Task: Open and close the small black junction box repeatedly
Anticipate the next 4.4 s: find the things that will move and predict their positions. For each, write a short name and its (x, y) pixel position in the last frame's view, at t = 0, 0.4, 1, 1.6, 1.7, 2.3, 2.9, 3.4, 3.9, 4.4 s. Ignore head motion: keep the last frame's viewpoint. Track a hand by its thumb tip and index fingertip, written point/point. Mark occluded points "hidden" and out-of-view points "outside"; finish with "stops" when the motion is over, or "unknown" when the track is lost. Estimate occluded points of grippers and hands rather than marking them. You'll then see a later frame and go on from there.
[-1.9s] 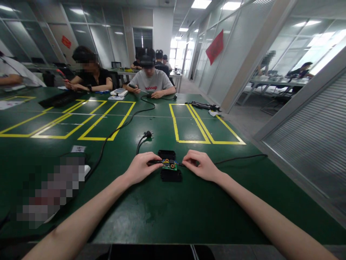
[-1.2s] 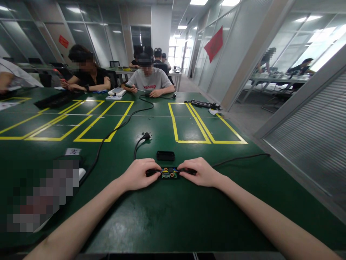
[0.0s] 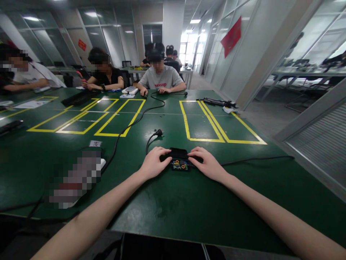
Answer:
black junction box lid: (179, 153) (179, 154) (180, 156) (182, 163) (182, 163) (180, 169) (181, 168) (190, 168) (185, 167) (184, 164)
black junction box base: (180, 169) (180, 169) (180, 169) (181, 169) (182, 169) (180, 174) (181, 172) (190, 173) (185, 170) (183, 169)
left hand: (169, 157)/(171, 152) (169, 155)/(169, 155) (171, 158)/(171, 155) (176, 165)/(174, 161) (177, 166)/(172, 163) (179, 176)/(168, 172) (182, 177)/(178, 168) (183, 173)/(190, 163) (184, 172)/(184, 162) (183, 170)/(182, 158)
right hand: (189, 157)/(187, 157) (187, 160)/(190, 160) (188, 159)/(186, 156) (186, 168)/(184, 162) (186, 168)/(185, 164) (186, 177)/(186, 169) (184, 173)/(189, 172) (187, 157)/(199, 174) (187, 173)/(184, 166) (187, 170)/(183, 163)

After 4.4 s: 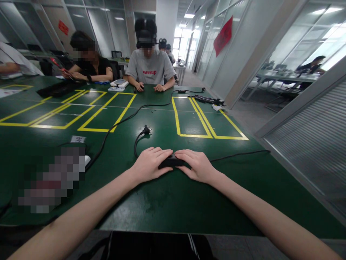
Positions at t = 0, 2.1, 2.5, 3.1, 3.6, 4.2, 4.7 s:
green circuit board with black power cord: hidden hidden (235, 135) (230, 137) (173, 171) (175, 167) (173, 164)
black junction box lid: (173, 160) hidden hidden hidden hidden (171, 155) (170, 151)
black junction box base: (173, 165) hidden (228, 136) (222, 138) (172, 184) (173, 179) (173, 179)
left hand: (172, 166)/(172, 155) (165, 164)/(168, 159) (165, 164)/(168, 159) (165, 164)/(169, 159) (169, 170)/(167, 167) (168, 175)/(170, 160) (171, 181)/(172, 156)

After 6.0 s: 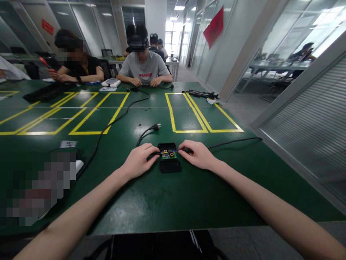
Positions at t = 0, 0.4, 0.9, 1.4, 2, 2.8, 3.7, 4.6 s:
green circuit board with black power cord: (169, 154) (169, 165) (170, 165) (169, 159) stops
black junction box lid: (167, 146) (167, 146) (167, 146) (167, 146) (167, 146) (167, 146) (167, 148) (169, 154)
left hand: (158, 156)/(159, 155) (156, 166)/(158, 167) (158, 165)/(160, 165) (158, 160)/(159, 162) (159, 161)/(163, 159) (158, 157)/(159, 158) (157, 148)/(158, 148) (158, 153)/(158, 154)
right hand: (178, 152)/(178, 153) (179, 163)/(180, 165) (180, 163)/(180, 163) (181, 159)/(180, 162) (182, 160)/(186, 162) (181, 159)/(180, 161) (175, 148)/(177, 148) (180, 153)/(181, 155)

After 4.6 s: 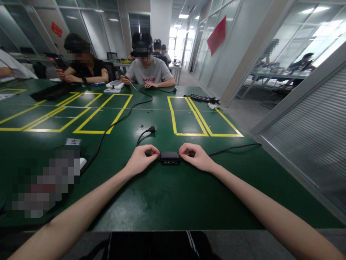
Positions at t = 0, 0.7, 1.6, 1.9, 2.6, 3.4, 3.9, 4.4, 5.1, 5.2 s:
black junction box lid: (170, 155) (170, 158) (170, 160) (170, 161) (177, 161) (173, 163) (173, 163) (178, 152) (231, 120) (232, 120)
black junction box base: (170, 164) (170, 164) (170, 165) (170, 166) (177, 166) (173, 167) (173, 168) (178, 155) (230, 123) (232, 123)
left hand: (158, 154)/(159, 156) (162, 157)/(159, 160) (166, 167)/(160, 162) (167, 168)/(165, 162) (168, 168)/(178, 156) (171, 169)/(170, 162) (170, 168)/(169, 160) (169, 163)/(174, 152) (166, 167)/(171, 163) (166, 167)/(171, 164)
right hand: (180, 155)/(181, 157) (176, 159)/(181, 159) (172, 167)/(174, 160) (170, 169)/(173, 164) (175, 152)/(181, 165) (172, 170)/(173, 163) (173, 171)/(171, 162) (181, 154)/(185, 152) (227, 121)/(236, 125) (229, 122)/(237, 125)

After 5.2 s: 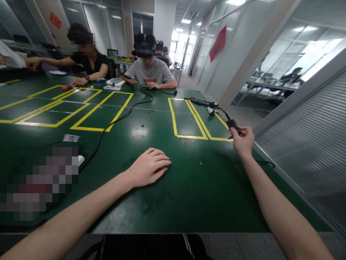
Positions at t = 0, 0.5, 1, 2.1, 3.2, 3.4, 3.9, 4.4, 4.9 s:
green circuit board with black power cord: hidden (226, 134) (224, 136) (227, 139) (193, 146) (172, 177) (170, 176) (171, 170) (171, 168)
black junction box lid: (232, 125) hidden hidden hidden hidden hidden hidden (165, 151) (166, 148)
black junction box base: (231, 128) (223, 135) (222, 138) (224, 141) (189, 149) (188, 152) (184, 159) (177, 173) (177, 173)
left hand: (167, 168)/(172, 165) (167, 169)/(171, 166) (167, 169)/(171, 167) (167, 170)/(170, 168) (167, 169)/(172, 165) (170, 179)/(168, 170) (170, 182)/(163, 173) (170, 175)/(168, 161) (168, 172)/(169, 162)
right hand: (229, 126)/(236, 130) (222, 137)/(231, 132) (225, 133)/(225, 138) (231, 135)/(235, 137) (188, 150)/(190, 146) (168, 187)/(166, 175) (168, 187)/(165, 171) (170, 186)/(162, 156) (171, 177)/(164, 153)

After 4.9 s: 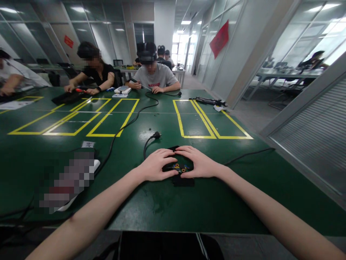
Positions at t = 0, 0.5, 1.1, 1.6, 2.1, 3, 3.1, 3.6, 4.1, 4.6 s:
green circuit board with black power cord: (180, 168) (179, 162) (176, 158) (176, 158) (176, 157) (176, 152) (177, 152) (175, 160) stops
black junction box base: (184, 182) (184, 182) (184, 182) (184, 182) (184, 182) (184, 182) (184, 182) (184, 182) (180, 165) (180, 166)
left hand: (177, 173)/(178, 163) (171, 163)/(169, 165) (168, 158)/(165, 160) (168, 159)/(165, 161) (167, 162)/(164, 160) (166, 151)/(165, 153) (167, 152)/(164, 155) (166, 159)/(164, 162) (166, 158)/(167, 160) (168, 159)/(166, 163)
right hand: (180, 178)/(172, 155) (180, 170)/(180, 161) (178, 165)/(177, 153) (182, 166)/(179, 152) (181, 164)/(179, 152) (188, 150)/(191, 154) (189, 150)/(192, 155) (186, 157)/(189, 161) (184, 153)/(191, 160) (182, 153)/(187, 159)

